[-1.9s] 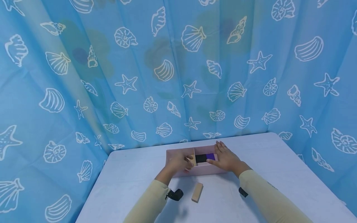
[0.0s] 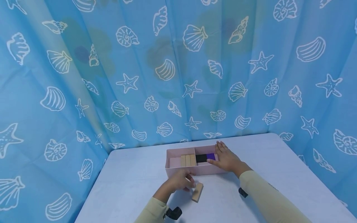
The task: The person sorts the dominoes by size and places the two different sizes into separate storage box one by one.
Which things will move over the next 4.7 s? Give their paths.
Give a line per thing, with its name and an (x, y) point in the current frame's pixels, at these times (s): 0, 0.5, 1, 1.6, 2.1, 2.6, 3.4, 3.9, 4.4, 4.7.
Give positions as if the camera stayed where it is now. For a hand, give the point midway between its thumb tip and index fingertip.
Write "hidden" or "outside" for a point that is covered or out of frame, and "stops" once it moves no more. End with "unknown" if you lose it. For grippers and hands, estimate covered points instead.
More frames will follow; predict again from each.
plain wooden domino block: (197, 192) (197, 192) (198, 191) (198, 191) (198, 191) (199, 190) (197, 188) (194, 186) (191, 182) (187, 179)
left hand: (198, 178) (200, 184) (201, 186) (201, 187) (201, 186) (201, 184) (199, 183) (197, 182) (194, 179) (191, 176)

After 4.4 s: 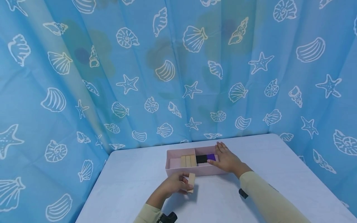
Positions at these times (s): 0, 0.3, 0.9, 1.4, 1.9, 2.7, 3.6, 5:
plain wooden domino block: (191, 183) (188, 179) (177, 173) (172, 167) (171, 162) (175, 157) (179, 156) hidden
left hand: (194, 179) (191, 176) (181, 169) (175, 164) (175, 159) (177, 154) (181, 153) (182, 159)

